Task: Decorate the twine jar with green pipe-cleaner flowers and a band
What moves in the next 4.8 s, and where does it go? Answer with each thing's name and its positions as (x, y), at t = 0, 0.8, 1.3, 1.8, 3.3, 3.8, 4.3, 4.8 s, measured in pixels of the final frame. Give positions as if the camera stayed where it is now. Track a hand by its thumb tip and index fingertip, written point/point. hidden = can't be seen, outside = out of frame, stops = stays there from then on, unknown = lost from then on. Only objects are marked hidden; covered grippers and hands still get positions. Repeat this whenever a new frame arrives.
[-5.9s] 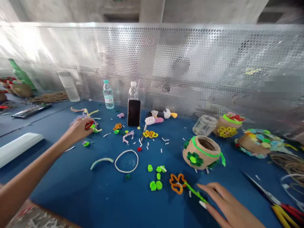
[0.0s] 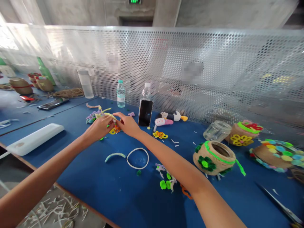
orange, yellow and red flower bunch: (114, 127) (116, 120) (165, 150) (214, 187) outside (225, 189) (120, 138) (104, 112)
green pipe-cleaner leaf: (100, 116) (112, 114) (167, 139) (217, 171) (184, 157) stops
left hand: (113, 123)/(113, 124) (110, 115)/(110, 111) (162, 140)/(169, 139) (211, 171)/(223, 163) (179, 153)/(185, 159) (238, 199)/(230, 185) (126, 138)/(126, 137) (105, 112)/(101, 102)
right hand: (115, 120)/(113, 116) (121, 115)/(120, 110) (168, 142)/(165, 150) (222, 178)/(213, 184) outside/(295, 220) (243, 191)/(234, 202) (183, 201)/(187, 208) (197, 197)/(189, 197)

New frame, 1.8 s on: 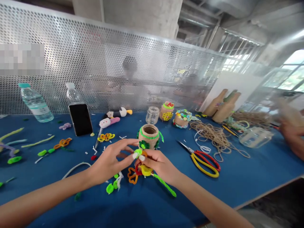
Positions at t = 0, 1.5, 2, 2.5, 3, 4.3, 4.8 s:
orange, yellow and red flower bunch: (144, 165) (192, 163) (150, 165) (28, 172) outside outside outside
green pipe-cleaner leaf: (139, 153) (128, 150) stops
pair of green pipe-cleaner leaves: (46, 152) (46, 152) (46, 152) (46, 152) (46, 152) (46, 152) (39, 148)
left hand: (134, 155)/(141, 144) (122, 149)/(130, 152) (146, 169)/(147, 159) (29, 170)/(39, 167) outside (24, 155)/(20, 156) (35, 146)/(41, 147)
right hand: (139, 157)/(139, 164) (189, 154)/(184, 157) (150, 160)/(152, 170) (120, 197)/(126, 200) (126, 186)/(124, 189) (136, 173)/(135, 178) (139, 173)/(135, 176)

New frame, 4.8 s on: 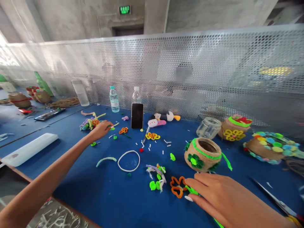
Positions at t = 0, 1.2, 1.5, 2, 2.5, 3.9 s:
bent lilac pipe cleaner: (157, 171) (157, 171) (157, 171) (158, 170) (172, 165) (167, 154)
pair of green pipe-cleaner leaves: (113, 128) (102, 137) (148, 158) (174, 187) stops
left hand: (112, 126)/(114, 128) (114, 138)/(110, 141) (159, 162)/(154, 163) (154, 168)/(155, 168) (163, 164)/(164, 169) (156, 154)/(153, 158)
right hand: (193, 189)/(185, 189) (198, 188)/(192, 193) (195, 191)/(190, 188) (180, 185)/(172, 168) (171, 169)/(171, 171) (173, 174)/(176, 183)

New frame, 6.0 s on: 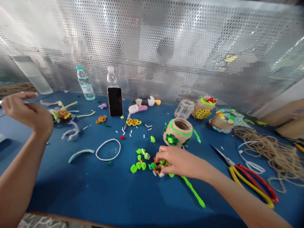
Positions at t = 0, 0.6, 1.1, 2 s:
orange flower with long green stem: (160, 168) (163, 151) (170, 148) (168, 156)
pair of green pipe-cleaner leaves: (152, 166) (155, 149) (148, 154) (162, 180)
left hand: (36, 106)/(36, 95) (161, 157)/(164, 148) (150, 157)/(152, 153) (144, 154)/(147, 154)
right hand: (160, 171)/(160, 167) (162, 151)/(165, 154) (172, 142)/(176, 149) (168, 154)/(172, 157)

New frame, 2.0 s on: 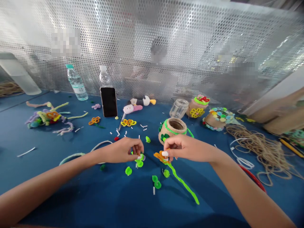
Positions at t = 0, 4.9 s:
orange flower with long green stem: (162, 157) (150, 171)
left hand: (139, 156)/(142, 155) (98, 127)/(103, 126)

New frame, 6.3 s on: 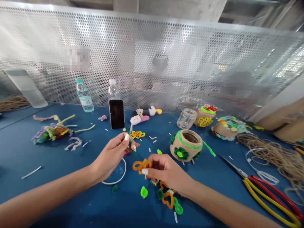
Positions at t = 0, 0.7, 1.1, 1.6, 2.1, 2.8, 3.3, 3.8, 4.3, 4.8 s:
twine jar with green flowers: (186, 146) (186, 146) (186, 146) (186, 146) (188, 146) (182, 141) (183, 142) (181, 141) stops
green pipe-cleaner band: (189, 146) (189, 146) (189, 146) (189, 146) (196, 146) (186, 142) (187, 143) (183, 142) stops
small orange pipe-cleaner flower: (142, 166) (146, 159) (81, 127) (85, 125) stops
short dark green pipe cleaner: (130, 146) (144, 179) stops
left hand: (132, 135)/(132, 144) (151, 163)/(151, 160) (87, 139)/(79, 127) (158, 168)/(165, 154) (192, 142)/(195, 144) (188, 151)/(191, 151) (184, 144)/(188, 145) (179, 142)/(181, 141) (177, 140)/(183, 134) (178, 145)/(187, 129)
right hand: (140, 173)/(145, 173) (152, 165)/(152, 162) (181, 187)/(174, 177) (197, 188)/(196, 187) (210, 146)/(207, 144) (195, 140)/(192, 141) (196, 147)/(186, 138) (192, 141)/(192, 145) (185, 144)/(187, 145) (189, 143)/(182, 138)

